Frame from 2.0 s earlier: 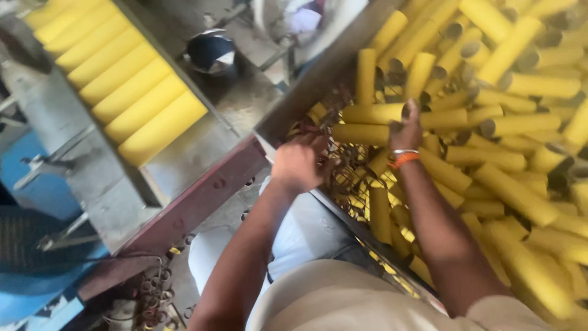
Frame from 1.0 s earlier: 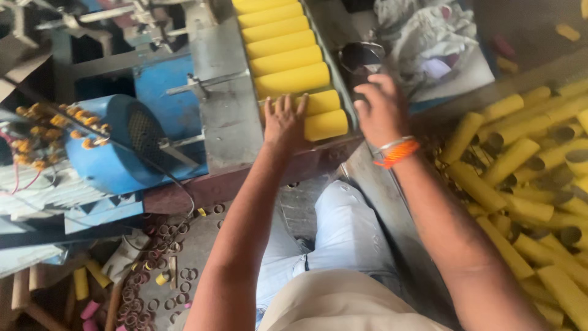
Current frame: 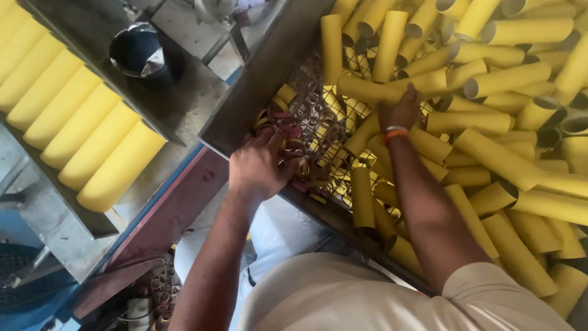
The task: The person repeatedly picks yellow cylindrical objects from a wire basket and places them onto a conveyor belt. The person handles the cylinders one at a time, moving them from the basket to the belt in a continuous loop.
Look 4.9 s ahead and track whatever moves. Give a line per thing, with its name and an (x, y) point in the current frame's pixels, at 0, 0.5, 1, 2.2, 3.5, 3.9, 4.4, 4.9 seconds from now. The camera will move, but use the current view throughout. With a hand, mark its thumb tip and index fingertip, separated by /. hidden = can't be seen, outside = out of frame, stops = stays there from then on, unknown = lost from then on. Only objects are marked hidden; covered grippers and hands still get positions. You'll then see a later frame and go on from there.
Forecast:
yellow tube: (369, 90) (390, 101) (354, 99) (97, 174) (52, 146) stops
yellow tube: hidden (406, 83) (327, 68) (74, 32) (85, 172) (74, 164) stops
left hand: (298, 162)/(285, 135) (294, 165)/(283, 141) (308, 174)/(267, 122) (98, 213)/(27, 221) (76, 221)/(38, 221) (157, 206)/(123, 199) (303, 170)/(292, 152) (302, 169)/(290, 149)
right hand: (382, 99)/(410, 82) (423, 83)/(437, 70) (403, 53)/(407, 19) outside (115, 109)/(116, 106) (327, 90)/(326, 84) (350, 161)/(357, 125) (350, 166)/(343, 163)

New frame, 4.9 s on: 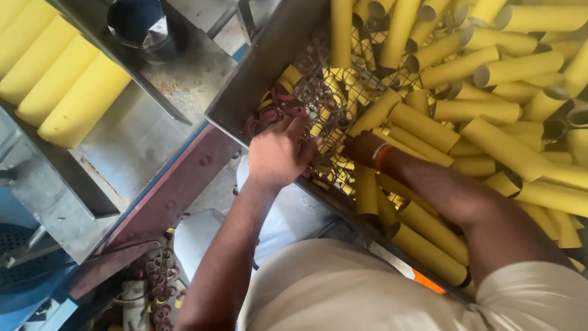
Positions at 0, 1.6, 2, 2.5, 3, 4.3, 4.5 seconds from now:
pair of yellow tubes: hidden hidden hidden (404, 136) (177, 85) (36, 99) (36, 99)
right hand: (357, 152)/(350, 148) (377, 80)/(382, 81) (378, 155)/(380, 148) (392, 144)/(392, 144) (262, 16)/outside (374, 135)/(365, 130) (383, 131)/(366, 117)

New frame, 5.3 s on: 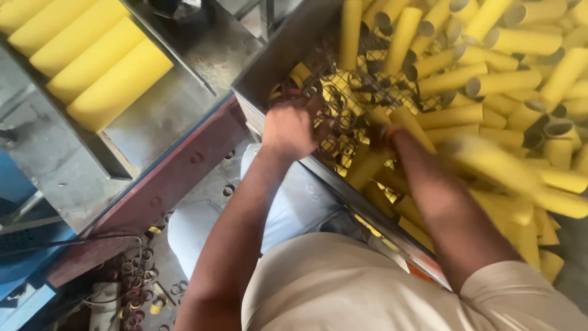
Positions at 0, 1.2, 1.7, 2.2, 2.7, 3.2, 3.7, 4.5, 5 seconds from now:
pair of yellow tubes: (375, 152) (164, 110) (91, 71) stops
pair of yellow tubes: hidden hidden hidden hidden (369, 167) (275, 47) (136, 115) (89, 86) (89, 86)
left hand: (331, 121)/(319, 101) (212, 137)/(155, 75) (327, 129)/(317, 90) (321, 127)/(316, 94) (324, 119)/(314, 99) (303, 135)/(239, 53) (180, 144)/(122, 86) (321, 138)/(314, 102) (323, 132)/(312, 104)
right hand: (375, 124)/(369, 113) (322, 85)/(321, 79) (396, 95)/(407, 72) (367, 87)/(352, 72) (357, 145)/(346, 142) (360, 13)/outside (190, 73)/(186, 64) (349, 145)/(352, 128) (362, 118)/(363, 116)

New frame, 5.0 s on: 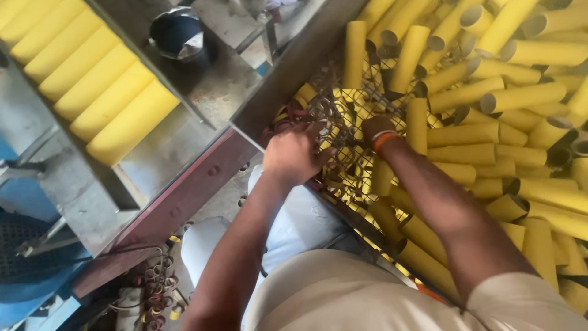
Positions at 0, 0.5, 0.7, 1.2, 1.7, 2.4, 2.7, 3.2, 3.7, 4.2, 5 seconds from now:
pair of yellow tubes: (382, 165) (306, 98) (207, 128) (161, 154) (119, 129) stops
yellow tube: hidden hidden hidden hidden hidden hidden hidden (380, 170) (423, 166) (316, 143) (155, 132)
yellow tube: hidden hidden hidden hidden hidden hidden hidden hidden (485, 163) (326, 139) (226, 141)
left hand: (331, 154)/(321, 127) (308, 167)/(254, 112) (254, 169)/(188, 130) (209, 167)/(153, 122) (305, 160)/(280, 113) (325, 171)/(320, 138) (330, 168)/(317, 139) (340, 168)/(323, 149) (343, 170)/(331, 146) (298, 170)/(282, 135) (162, 147)/(136, 126)
right hand: (371, 135)/(372, 134) (396, 51)/(389, 27) (279, 61)/(271, 35) (214, 94)/(218, 88) (396, 164)/(400, 153) (377, 159)/(390, 147) (375, 184)/(382, 172) (402, 190)/(409, 171) (452, 185)/(463, 178) (393, 140)/(399, 124) (265, 117)/(270, 115)

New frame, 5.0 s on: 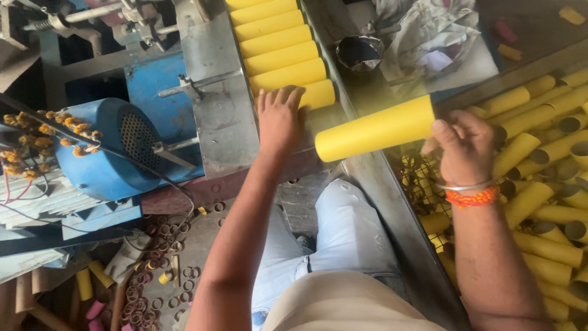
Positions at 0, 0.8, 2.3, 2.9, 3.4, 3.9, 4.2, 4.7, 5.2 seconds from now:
yellow tube: (301, 98) (286, 52) stops
yellow tube: (375, 129) (290, 75) stops
pair of yellow tubes: hidden hidden (466, 132) (425, 108) (300, 103) (303, 72) stops
pair of yellow tubes: hidden hidden hidden hidden hidden hidden hidden (447, 218) (496, 165)
left hand: (308, 111)/(304, 86) (362, 129)/(364, 106) (437, 183)/(435, 164) (407, 162)/(410, 94) (311, 139)/(295, 81) (424, 179)/(430, 154) (428, 192)/(438, 165) (427, 194)/(433, 167) (454, 199)/(451, 147)
right hand: (436, 124)/(433, 125) (434, 216)/(437, 208) (473, 155)/(482, 154) (477, 103)/(485, 82) (378, 121)/(380, 109) (459, 230)/(466, 217) (407, 207)/(414, 194) (459, 196)/(472, 184) (510, 165)/(514, 153)

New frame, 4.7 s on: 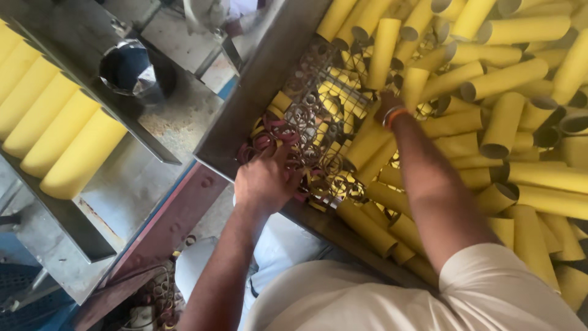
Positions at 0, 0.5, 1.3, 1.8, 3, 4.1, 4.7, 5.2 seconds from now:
pair of yellow tubes: (372, 147) (310, 132) (126, 180) (54, 171) (54, 171) (54, 171) hidden hidden
pair of yellow tubes: hidden hidden hidden (388, 149) (283, 167) (83, 186) stops
left hand: (300, 173)/(292, 141) (308, 178)/(271, 132) (176, 197)/(107, 161) (298, 184)/(285, 148) (292, 193)/(243, 132) (250, 182)/(207, 144) (300, 185)/(295, 148) outside
right hand: (375, 116)/(382, 95) (358, 93)/(354, 79) (288, 112)/(287, 106) (370, 167)/(374, 144) (320, 124)/(309, 93) (366, 140)/(367, 125) (424, 150)/(423, 145) (442, 139)/(432, 133)

